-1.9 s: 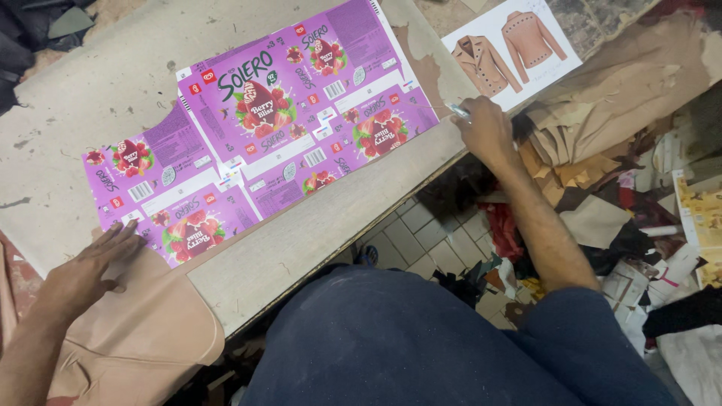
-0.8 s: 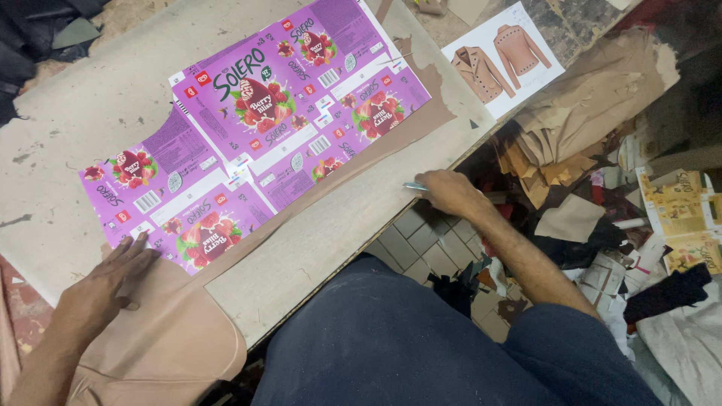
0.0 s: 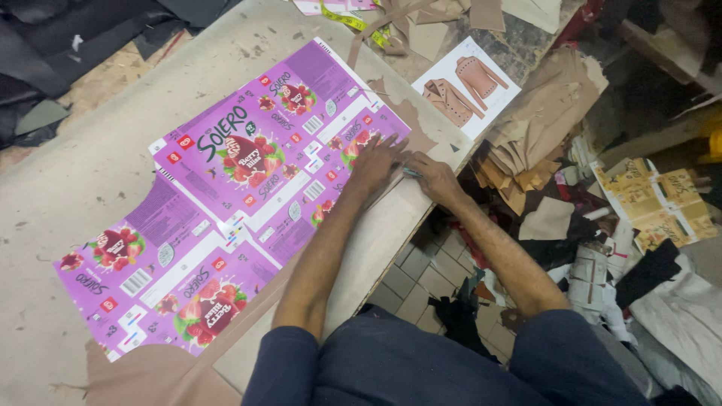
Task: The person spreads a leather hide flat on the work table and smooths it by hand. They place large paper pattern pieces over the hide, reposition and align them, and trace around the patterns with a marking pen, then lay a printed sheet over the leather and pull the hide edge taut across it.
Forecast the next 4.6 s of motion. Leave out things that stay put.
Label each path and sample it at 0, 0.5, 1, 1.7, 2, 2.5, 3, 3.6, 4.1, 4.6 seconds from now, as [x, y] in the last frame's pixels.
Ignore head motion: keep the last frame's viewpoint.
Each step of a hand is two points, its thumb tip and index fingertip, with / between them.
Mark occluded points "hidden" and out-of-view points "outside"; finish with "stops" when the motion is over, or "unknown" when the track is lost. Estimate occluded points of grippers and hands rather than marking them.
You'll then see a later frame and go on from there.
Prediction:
purple printed Solero pattern sheet: [235, 197] [235, 197] [235, 197] [235, 197] [241, 200] [239, 195] [206, 204] [198, 214] [202, 209] [206, 207]
light blue cutting knife: [411, 173] [459, 243] [432, 198] [397, 113] [401, 109] [405, 99] [404, 121] [403, 122] [398, 124] [399, 126]
tan leather hide: [158, 381] [158, 381] [158, 381] outside outside outside outside stops
left hand: [401, 160]/[411, 147] [406, 165]/[416, 150] [337, 297]/[329, 271] [269, 341]/[270, 326] outside [148, 373]/[140, 376] [143, 329]/[117, 335] [148, 347]/[128, 349] [152, 349]/[126, 352] [148, 356]/[131, 355]
right hand: [418, 175]/[406, 163] [459, 251]/[451, 250] [417, 203]/[417, 196] [377, 135]/[399, 107] [377, 136]/[404, 102] [383, 129]/[412, 88] [386, 139]/[398, 123] [387, 142]/[395, 125] [380, 141]/[386, 121] [378, 140]/[386, 124]

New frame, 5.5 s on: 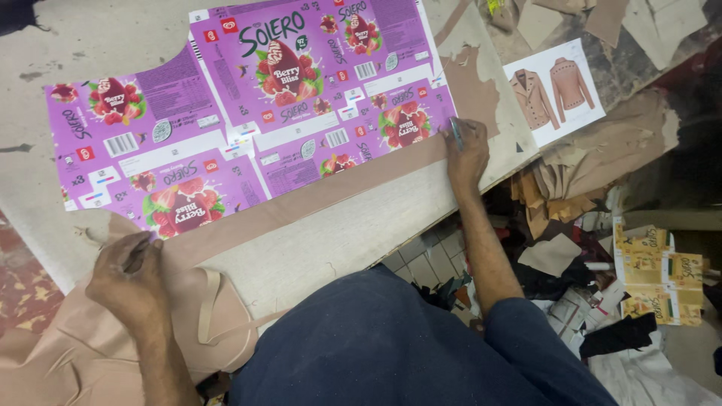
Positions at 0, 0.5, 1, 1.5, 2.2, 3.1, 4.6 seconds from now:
purple printed Solero pattern sheet: [259, 113] [268, 110] [265, 112] [260, 110] [276, 105] [271, 116] [271, 116]
light blue cutting knife: [457, 134] [458, 135] [456, 135] [456, 133] [454, 127] [173, 224] [304, 185]
left hand: [156, 244]/[147, 238] [153, 253]/[145, 241] [149, 251]/[141, 241] [150, 243]/[141, 238] [150, 231]/[143, 224] [144, 254]/[146, 202] [119, 258]/[137, 220]
right hand: [443, 132]/[454, 119] [444, 136]/[456, 123] [443, 133]/[456, 123] [441, 133]/[455, 121] [436, 127]/[450, 113] [190, 221]/[180, 217] [321, 185]/[308, 179]

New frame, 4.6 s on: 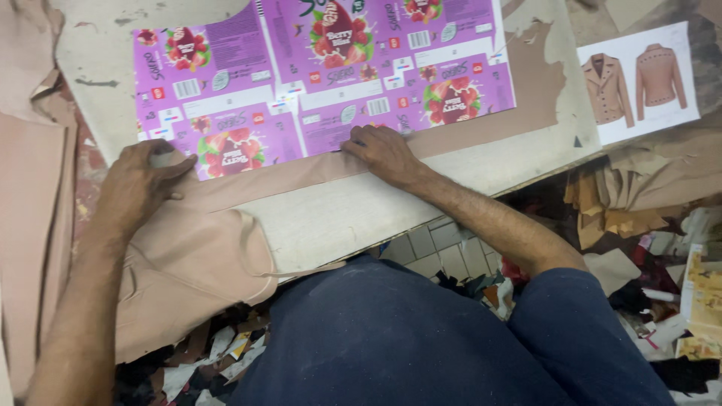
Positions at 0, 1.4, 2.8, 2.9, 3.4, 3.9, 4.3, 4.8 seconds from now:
light blue cutting knife: [343, 150] [649, 111] [199, 204] [199, 216] [217, 225] [264, 191] [365, 174] [385, 192]
long tan leather strip: hidden [366, 158] [366, 158] [366, 158] [366, 158] [366, 158] [382, 149] [341, 139]
left hand: [176, 191]/[194, 160] [164, 182]/[186, 152] [186, 184]/[176, 181] [186, 184]/[178, 182] [196, 187]/[178, 175] [211, 194]/[199, 182] [218, 188]/[202, 186] [151, 169]/[136, 160]
right hand: [360, 152]/[347, 145] [594, 103]/[591, 91] [209, 209]/[213, 195] [209, 221]/[210, 206] [237, 232]/[230, 222] [272, 199]/[254, 195] [357, 189]/[348, 169] [392, 152]/[383, 121]

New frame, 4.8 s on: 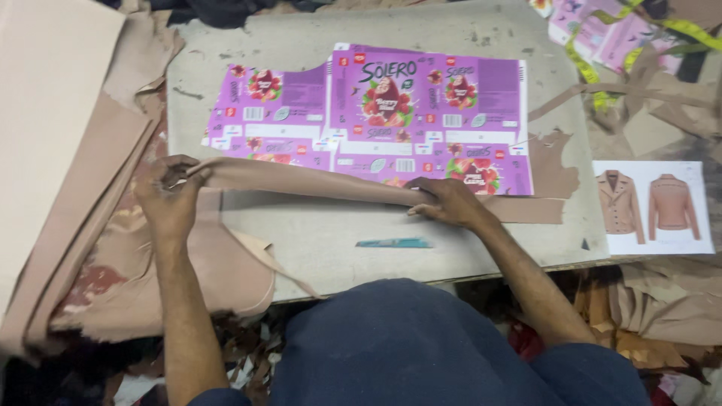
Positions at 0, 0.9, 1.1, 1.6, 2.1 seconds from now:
long tan leather strip: [367, 191] [427, 229] [440, 255] [470, 203] [389, 148]
left hand: [199, 175]/[190, 165] [457, 171]/[471, 159] [454, 171]/[468, 158] [322, 130]/[322, 125] [220, 127]/[210, 125]
right hand: [410, 214]/[408, 185] [468, 240]/[462, 233] [489, 273]/[482, 260] [606, 262]/[612, 262] [521, 158]/[535, 148]

